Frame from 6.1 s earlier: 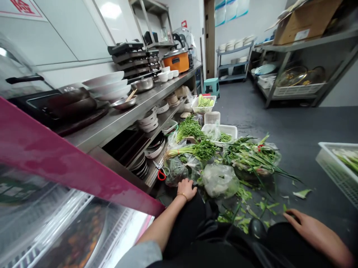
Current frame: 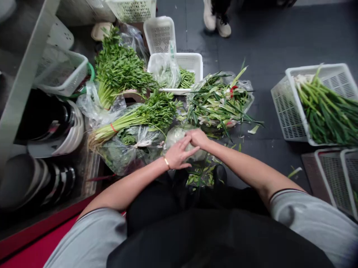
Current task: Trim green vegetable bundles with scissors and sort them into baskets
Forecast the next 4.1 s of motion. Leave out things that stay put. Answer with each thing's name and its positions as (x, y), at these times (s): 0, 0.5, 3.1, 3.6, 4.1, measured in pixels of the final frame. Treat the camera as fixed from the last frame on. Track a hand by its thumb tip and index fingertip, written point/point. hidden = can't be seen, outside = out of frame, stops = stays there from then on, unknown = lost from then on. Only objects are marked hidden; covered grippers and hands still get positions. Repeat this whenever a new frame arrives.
red-handled scissors: (106, 178) (106, 178) (106, 176) (111, 174) (150, 193)
clear plastic bag of vegetables: (183, 143) (185, 137) (198, 152) stops
left hand: (186, 155)/(189, 142) (182, 150)/(187, 145) (108, 172)/(110, 175) (101, 170)/(104, 173) (120, 139)/(135, 144)
right hand: (192, 137)/(190, 136) (193, 149)/(192, 147) (200, 173)/(195, 177) (209, 175)/(202, 174) (203, 197)/(198, 174)

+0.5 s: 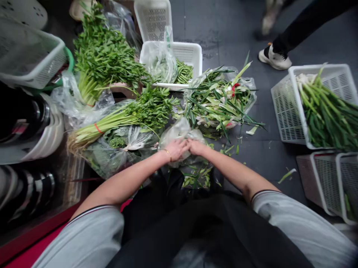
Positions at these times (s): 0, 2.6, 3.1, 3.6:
red-handled scissors: (94, 179) (91, 184) (98, 181) (127, 240)
clear plastic bag of vegetables: (181, 140) (195, 154) stops
left hand: (177, 155)/(183, 148) (94, 179)/(96, 182) (86, 177)/(90, 180) (90, 159)/(115, 159)
right hand: (189, 152)/(189, 150) (198, 179)/(192, 183) (207, 183)/(200, 182) (206, 245)/(199, 214)

